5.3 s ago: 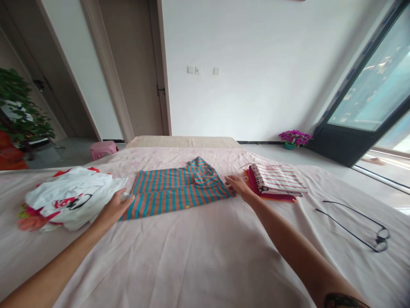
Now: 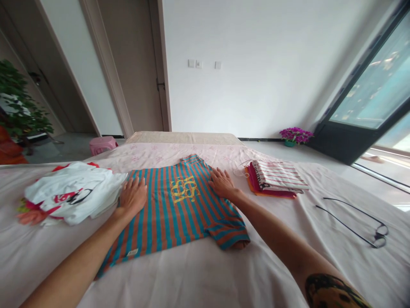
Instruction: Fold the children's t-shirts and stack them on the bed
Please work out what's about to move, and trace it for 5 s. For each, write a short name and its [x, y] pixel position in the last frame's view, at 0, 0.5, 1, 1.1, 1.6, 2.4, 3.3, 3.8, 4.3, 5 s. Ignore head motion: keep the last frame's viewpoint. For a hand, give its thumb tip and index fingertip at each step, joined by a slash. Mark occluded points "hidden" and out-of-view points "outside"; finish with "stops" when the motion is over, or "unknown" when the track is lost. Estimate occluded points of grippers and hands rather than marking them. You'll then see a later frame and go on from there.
teal and orange striped t-shirt: [173, 208] [173, 208] [172, 210] [173, 210] [172, 209] [172, 210] [172, 209] [173, 206] [173, 191] [175, 190]
left hand: [148, 187]/[146, 180] [147, 201]/[149, 193] [204, 240]/[209, 241] [211, 239]/[216, 234] [218, 223]/[219, 217] [219, 249]/[233, 237] [156, 252]/[166, 245] [110, 252]/[119, 247] [127, 194]/[125, 189] [120, 224]/[129, 225]
right hand: [209, 183]/[209, 173] [223, 195]/[219, 189] [237, 229]/[229, 232] [234, 222]/[230, 229] [232, 221]/[229, 223] [255, 230]/[235, 221] [253, 273]/[233, 250] [250, 236]/[240, 240] [215, 169]/[208, 164] [235, 200]/[224, 192]

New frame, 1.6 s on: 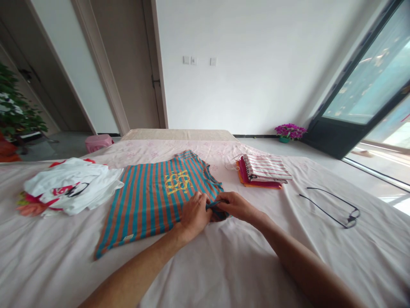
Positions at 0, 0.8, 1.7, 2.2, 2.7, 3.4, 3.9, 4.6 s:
teal and orange striped t-shirt: [165, 198] [165, 199] [165, 198] [166, 196] [167, 183] [168, 182] [170, 198] [170, 195]
left hand: [207, 209]/[209, 204] [206, 231]/[220, 220] [150, 234]/[159, 229] [108, 237]/[116, 233] [123, 186]/[121, 182] [116, 212]/[125, 214] unknown
right hand: [219, 207]/[217, 209] [239, 214]/[222, 207] [235, 248]/[218, 231] [234, 219]/[226, 223] [206, 162]/[200, 158] [224, 190]/[215, 183] [214, 178]/[214, 174] [212, 171]/[214, 166]

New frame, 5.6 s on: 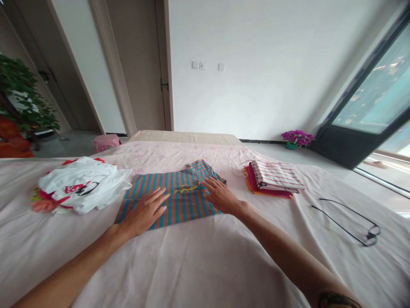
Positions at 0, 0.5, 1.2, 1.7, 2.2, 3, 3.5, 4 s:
teal and orange striped t-shirt: [177, 198] [177, 198] [176, 199] [176, 199] [176, 204] stops
left hand: [164, 208]/[169, 197] [148, 207]/[150, 193] [136, 176]/[139, 173] [138, 174]/[138, 174] [129, 206]/[136, 204] [128, 212]/[135, 209] [129, 212]/[134, 214] [168, 203]/[173, 194]
right hand: [206, 194]/[201, 184] [211, 186]/[211, 176] [206, 169]/[207, 169] [207, 167]/[205, 165] [222, 192]/[212, 185] [231, 199]/[217, 190] [223, 205]/[222, 206] [205, 194]/[205, 181]

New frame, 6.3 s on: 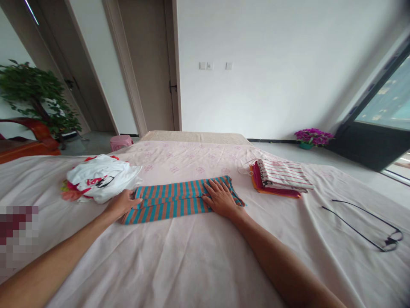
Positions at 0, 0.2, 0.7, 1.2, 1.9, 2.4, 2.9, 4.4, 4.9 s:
teal and orange striped t-shirt: [183, 199] [182, 200] [197, 197] [203, 196] [203, 194] [201, 197] [178, 198] stops
left hand: [145, 199]/[140, 197] [146, 201]/[142, 200] [177, 181]/[171, 183] [195, 187]/[194, 188] [197, 200]/[198, 188] [181, 189]/[178, 190] [151, 190]/[148, 183] [190, 208]/[201, 205] [156, 193]/[153, 189]
right hand: [203, 197]/[205, 185] [204, 198]/[205, 184] [203, 203]/[199, 189] [206, 196]/[202, 186] [201, 204]/[198, 188] [224, 176]/[220, 174] [224, 189]/[221, 189] [194, 206]/[193, 190] [183, 218]/[181, 198]

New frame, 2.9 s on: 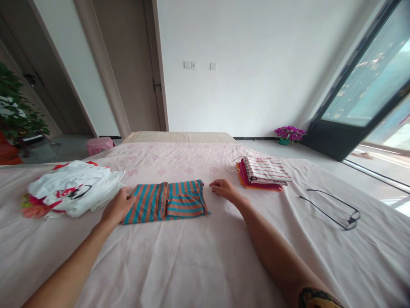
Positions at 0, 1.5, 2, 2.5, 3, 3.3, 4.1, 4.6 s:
teal and orange striped t-shirt: [167, 201] [163, 201] [165, 201] [168, 198] [181, 200] [187, 199] stops
left hand: [136, 196]/[132, 189] [180, 211]/[190, 206] [141, 199]/[139, 195] [148, 187]/[150, 181] [184, 184]/[182, 175] [192, 190]/[193, 181] [192, 197]/[192, 185] [174, 207]/[172, 191]
right hand: [213, 188]/[210, 188] [183, 209]/[182, 192] [172, 222]/[169, 201] [167, 226]/[163, 208] [192, 182]/[183, 184] [193, 186]/[189, 185] [192, 196]/[192, 184] [200, 193]/[202, 182]

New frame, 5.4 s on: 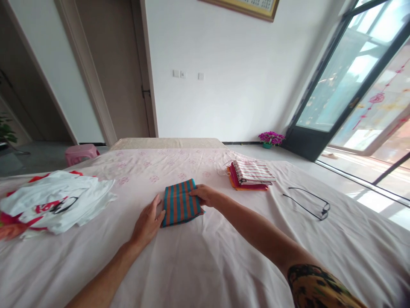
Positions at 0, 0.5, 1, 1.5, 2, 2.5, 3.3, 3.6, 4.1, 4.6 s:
teal and orange striped t-shirt: [181, 203] [248, 150] [256, 166] stops
left hand: [162, 211]/[159, 195] [161, 211]/[159, 195] [162, 212]/[160, 196] [162, 212]/[164, 200] [162, 213]/[166, 204] [163, 213]/[167, 205] [163, 213]/[167, 204] [162, 214]/[167, 204] [159, 210]/[164, 200] [83, 189]/[79, 183]
right hand: [188, 195]/[188, 193] [251, 156]/[255, 153] [256, 168]/[263, 166] [252, 180]/[253, 176] [251, 181]/[245, 166] [248, 173]/[243, 164] [249, 155]/[247, 152] unknown

